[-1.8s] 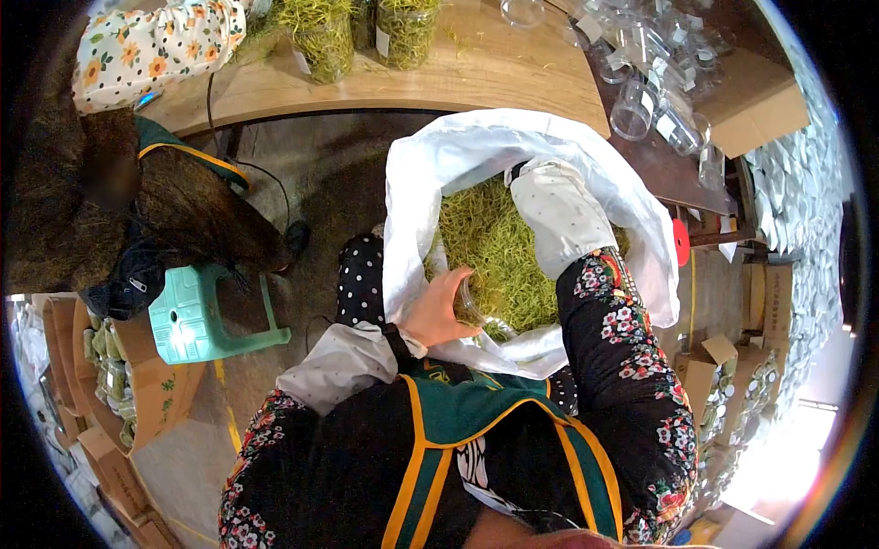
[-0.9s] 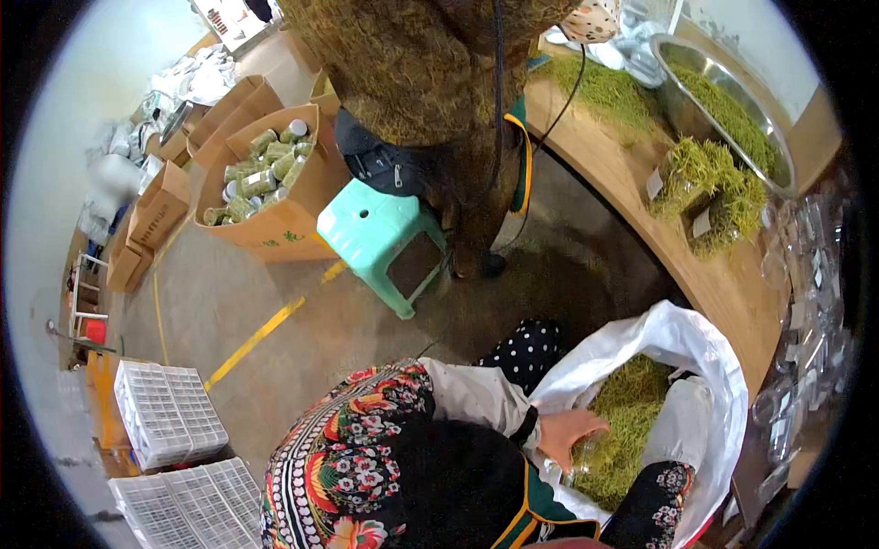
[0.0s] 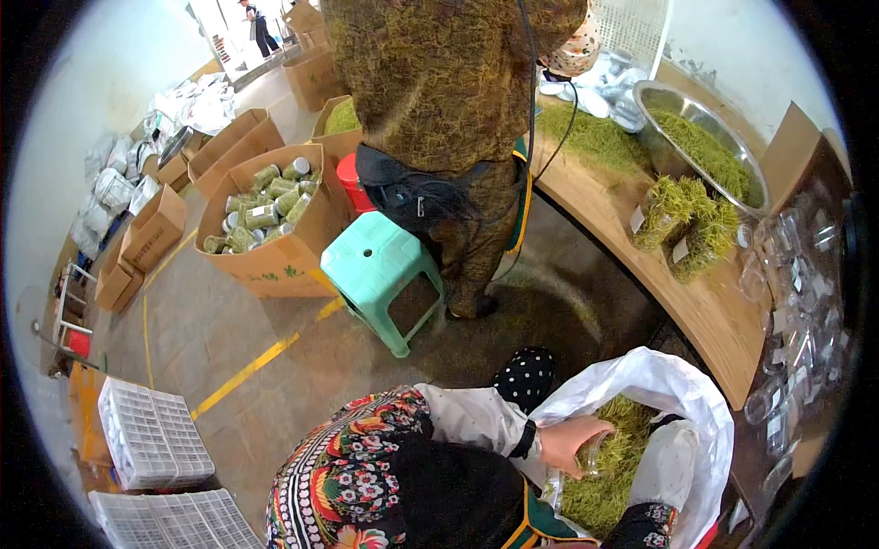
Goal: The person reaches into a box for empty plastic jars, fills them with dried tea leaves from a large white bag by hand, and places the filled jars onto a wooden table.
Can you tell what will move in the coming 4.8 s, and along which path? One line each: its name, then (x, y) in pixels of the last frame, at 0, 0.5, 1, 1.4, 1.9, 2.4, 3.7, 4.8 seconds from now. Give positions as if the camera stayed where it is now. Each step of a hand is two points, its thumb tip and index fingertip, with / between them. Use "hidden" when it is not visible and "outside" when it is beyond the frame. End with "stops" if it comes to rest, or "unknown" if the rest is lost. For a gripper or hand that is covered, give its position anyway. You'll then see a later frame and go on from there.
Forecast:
clear plastic jar: (591, 454) (586, 460) (590, 456) (589, 455) (587, 436) (588, 437) (607, 460) (605, 454)
left hand: (575, 473)/(614, 423) (568, 479)/(608, 427) (570, 478)/(608, 426) (569, 474)/(608, 423) (575, 462)/(603, 409) (576, 461)/(604, 408) (592, 473)/(631, 437) (592, 470)/(627, 428)
right hand: (637, 417)/(649, 399) (630, 419)/(642, 402) (626, 433)/(641, 401) (622, 446)/(645, 417) (638, 483)/(664, 459) (616, 475)/(640, 455) (625, 490)/(656, 468) (608, 490)/(625, 461)

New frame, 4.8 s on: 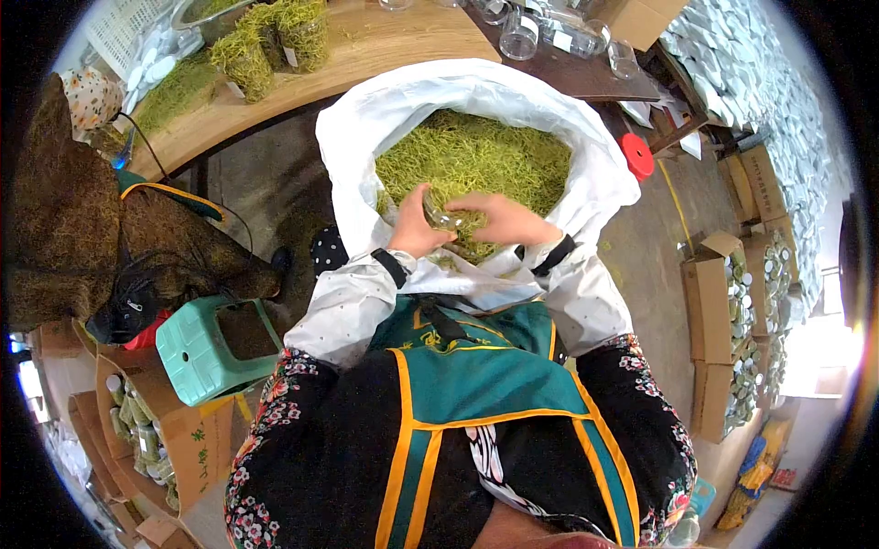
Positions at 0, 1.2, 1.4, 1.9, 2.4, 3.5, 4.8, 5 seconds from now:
clear plastic jar: (441, 214) (459, 211) (464, 212) (476, 205) (479, 203) (479, 215) (303, 67) (293, 51)
left hand: (451, 234)/(426, 180) (459, 227)/(445, 173) (470, 233)/(448, 179) (488, 213)/(481, 177) (487, 171)/(480, 153) (482, 195)/(482, 182) (320, 53)/(291, 15) (305, 43)/(280, 3)
right hand: (478, 228)/(454, 198) (491, 217)/(475, 184) (493, 220)/(476, 188) (471, 230)/(485, 188) (475, 220)/(505, 176) (484, 235)/(501, 179) (481, 234)/(482, 203) (481, 234)/(480, 208)

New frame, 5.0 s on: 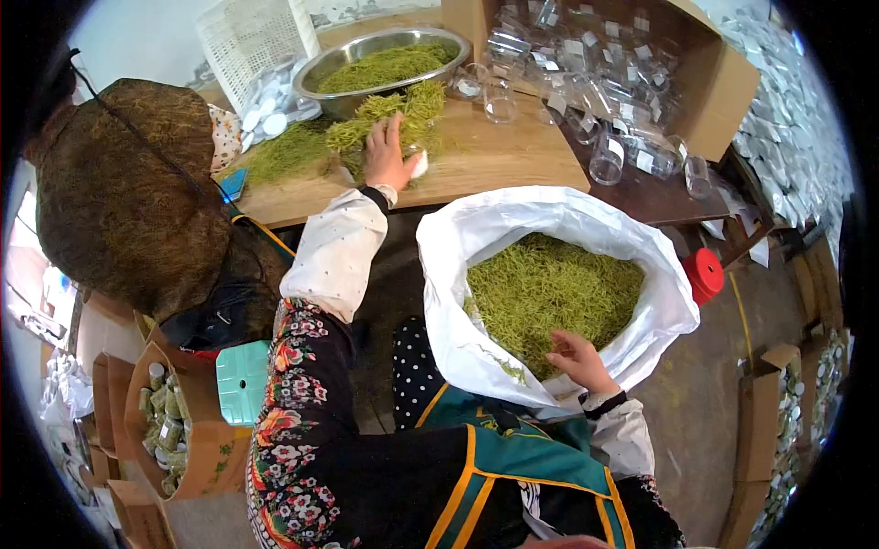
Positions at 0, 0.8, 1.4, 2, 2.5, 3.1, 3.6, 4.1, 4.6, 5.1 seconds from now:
clear plastic jar: (607, 158) (610, 158) (550, 267) (456, 344) (417, 332) (423, 348) (421, 358) (425, 355) (447, 349) (456, 350)
left hand: (419, 150)/(400, 107) (494, 364)/(502, 339) (511, 338)/(494, 282) (465, 365)/(435, 321) (432, 352)/(417, 306) (435, 369)/(420, 319) (440, 383)/(417, 327) (446, 378)/(422, 326) (460, 376)/(426, 325) (473, 384)/(446, 327)
right hand: (549, 355)/(553, 330) (605, 168)/(631, 163) (586, 257)/(582, 262) (498, 240)/(497, 220) unknown

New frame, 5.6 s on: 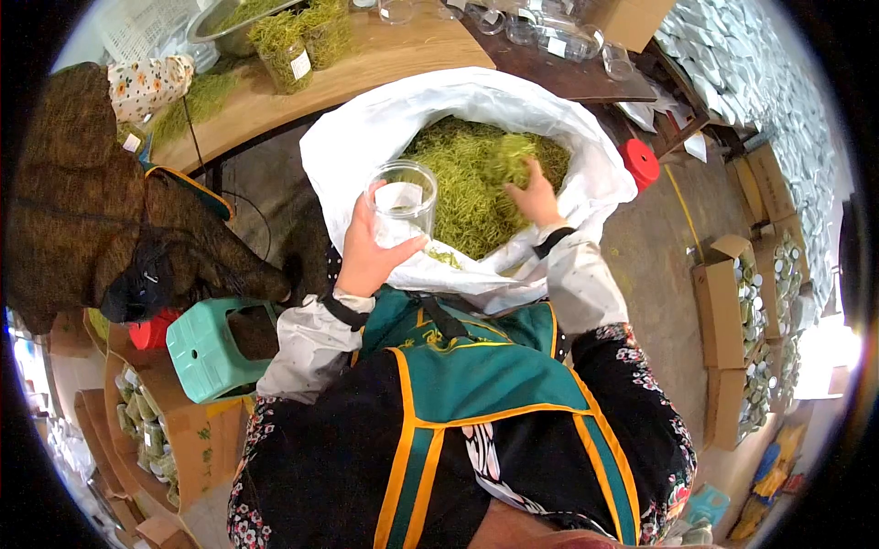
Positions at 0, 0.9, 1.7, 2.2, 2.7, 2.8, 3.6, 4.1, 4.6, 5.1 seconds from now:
clear plastic jar: (404, 203) (415, 195) (451, 218) (457, 212) (455, 218) (455, 218) (458, 227) (457, 225) (459, 233) (418, 209)
left hand: (422, 234)/(384, 179) (431, 215)/(402, 176) (461, 243)/(433, 195) (463, 236)/(433, 189) (459, 237)/(436, 190) (458, 238)/(435, 191) (460, 247)/(441, 197) (455, 247)/(440, 193) (458, 258)/(448, 203) (428, 233)/(399, 190)
right hand: (508, 182)/(525, 158) (500, 200)/(513, 162) (497, 209)/(513, 169) (485, 196)/(498, 173) (480, 213)/(483, 216) (480, 219)/(483, 216) (475, 215)/(491, 210) (487, 216)/(482, 184) (477, 237)/(473, 231) (457, 218)/(455, 181)

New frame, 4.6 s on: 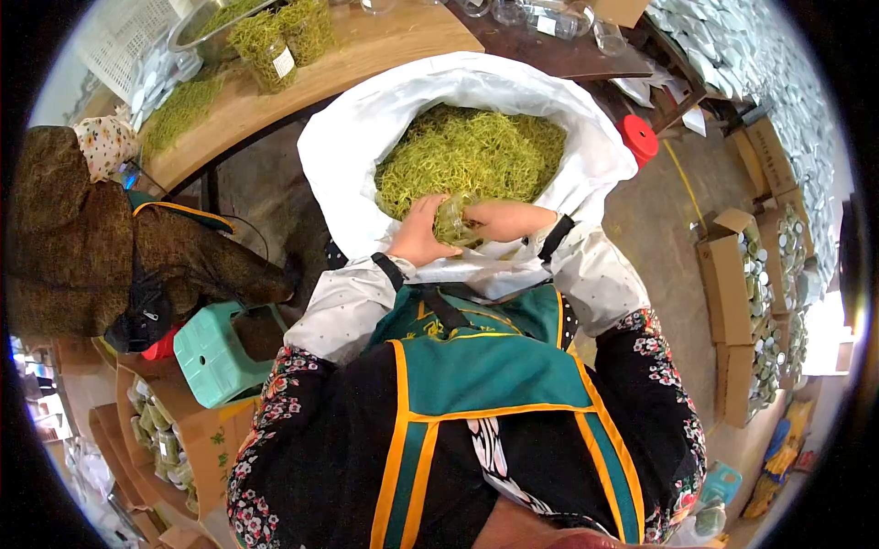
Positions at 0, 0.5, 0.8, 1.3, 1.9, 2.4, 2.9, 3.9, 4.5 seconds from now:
clear plastic jar: (456, 222) (412, 201) (413, 204) (408, 217) (418, 214) (412, 220) (410, 201) (423, 211) (420, 217)
left hand: (457, 249)/(443, 192) (425, 225)/(392, 183) (426, 227)/(392, 184) (421, 244)/(385, 198) (429, 242)/(398, 190) (433, 247)/(394, 197) (433, 226)/(399, 185) (443, 238)/(413, 193) (440, 244)/(412, 200)
right hand: (475, 227)/(471, 220) (454, 207)/(449, 169) (476, 183)/(477, 160) (434, 145)/(436, 143) (467, 153)/(465, 146) (553, 177)/(553, 176) (627, 246)/(628, 249) (546, 243)/(546, 239) (530, 242)/(532, 238)

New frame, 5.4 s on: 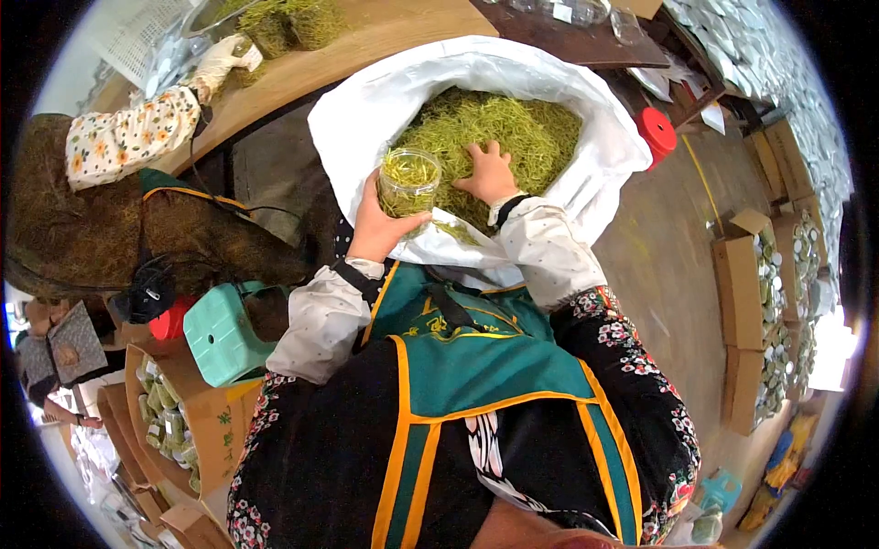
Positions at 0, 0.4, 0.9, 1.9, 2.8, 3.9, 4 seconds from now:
clear plastic jar: (408, 185) (453, 164) (462, 169) (488, 174) (502, 184) (491, 194) (491, 191)
left hand: (428, 211)/(389, 162) (463, 192)/(423, 128) (468, 197)/(444, 140) (501, 157)/(471, 82) (497, 163)/(492, 125) (487, 147)/(484, 144) (490, 148)/(486, 148)
right hand: (457, 184)/(470, 142) (503, 140)/(524, 109) (494, 168)/(478, 143) (478, 191)/(505, 144) (500, 203)/(515, 153) (497, 203)/(495, 156) (496, 202)/(494, 154)

